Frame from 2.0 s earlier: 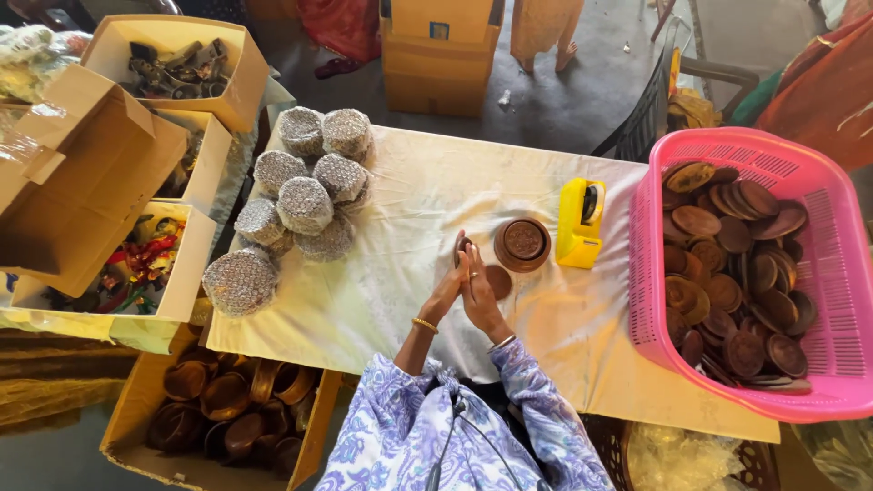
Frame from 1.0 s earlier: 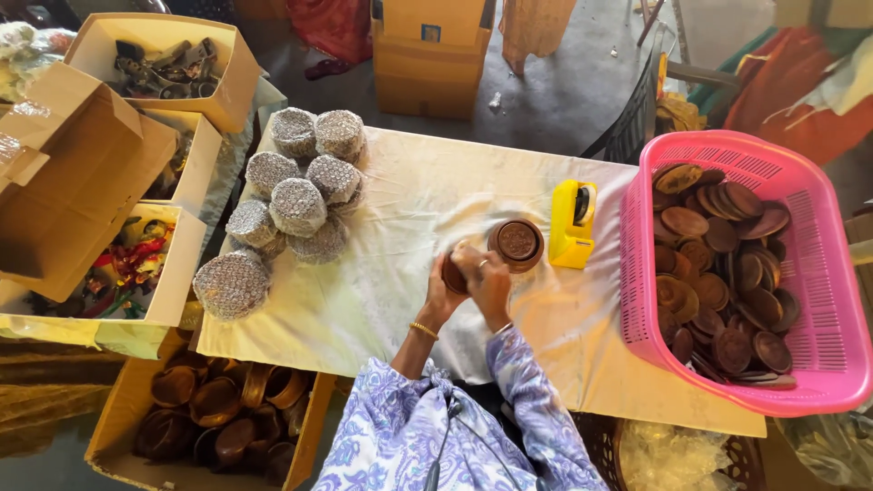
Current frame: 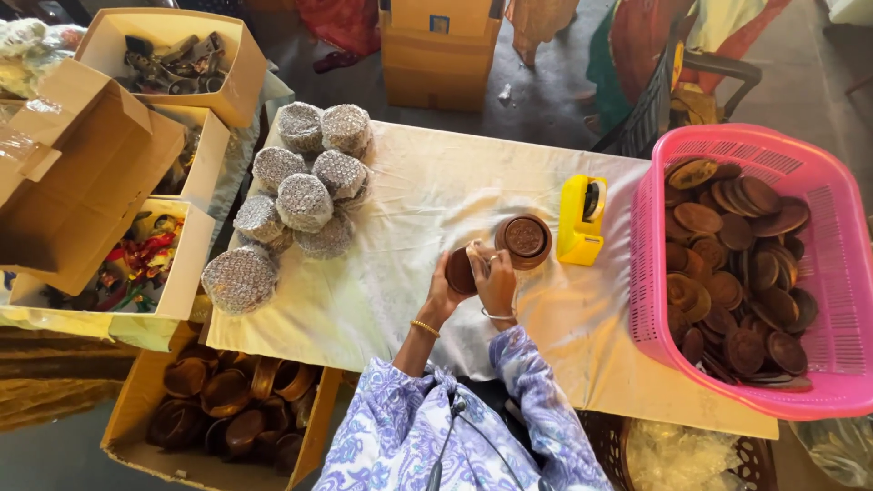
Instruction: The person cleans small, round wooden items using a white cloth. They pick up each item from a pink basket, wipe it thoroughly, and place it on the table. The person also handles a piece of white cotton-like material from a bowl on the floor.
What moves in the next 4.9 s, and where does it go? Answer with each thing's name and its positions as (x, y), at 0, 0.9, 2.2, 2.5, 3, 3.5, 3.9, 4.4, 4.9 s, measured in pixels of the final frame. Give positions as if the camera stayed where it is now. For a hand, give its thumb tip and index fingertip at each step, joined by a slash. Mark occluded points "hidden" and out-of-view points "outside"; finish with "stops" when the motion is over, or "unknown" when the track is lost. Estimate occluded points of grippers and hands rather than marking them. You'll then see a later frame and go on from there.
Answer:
round wooden coaster: (462, 270) (447, 266) (534, 244) (539, 243) (532, 238) (521, 212) stops
left hand: (445, 253)/(472, 252) (435, 255)/(444, 247) (467, 271)/(473, 271) (468, 272)/(475, 272) (470, 270)/(476, 270) (560, 416)/(549, 400) (508, 446)/(530, 452) (503, 473)/(527, 480) (579, 486)/(582, 485)
right hand: (470, 253)/(475, 247) (483, 295)/(488, 286) (531, 267)/(541, 269) (514, 271)/(522, 243) (513, 270)/(518, 237) (537, 258)/(540, 235) (569, 269)/(572, 244) (603, 291)/(602, 291) (601, 394)/(600, 394)

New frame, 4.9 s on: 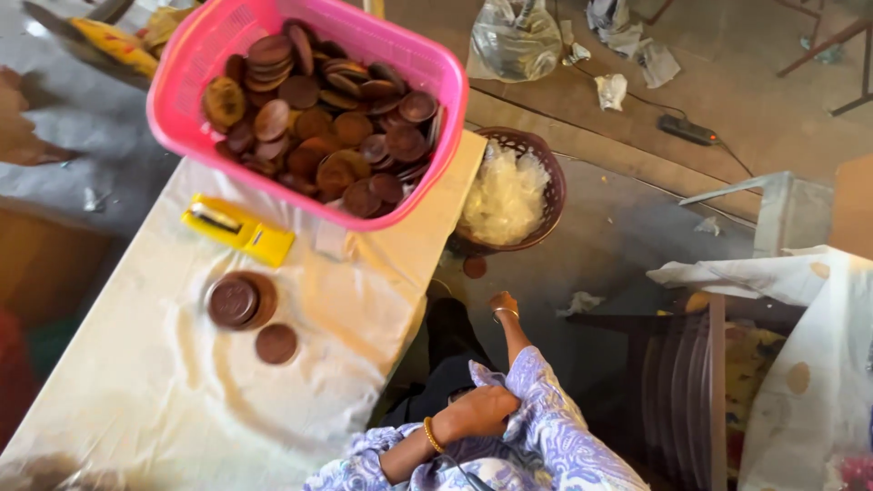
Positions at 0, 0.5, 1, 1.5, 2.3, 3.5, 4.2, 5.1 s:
thin white translucent sheet: hidden hidden hidden (525, 226) (503, 256) (278, 244) (173, 320) (155, 353)
round brown basket of white material: (505, 191) (487, 214) (524, 236) stops
right hand: (489, 286)/(490, 286) (508, 264)/(504, 263) (548, 238)/(545, 233) (557, 237)/(554, 230) (531, 277)/(511, 269) (315, 220)/(304, 218) (174, 293)/(180, 287) (141, 313)/(129, 308)

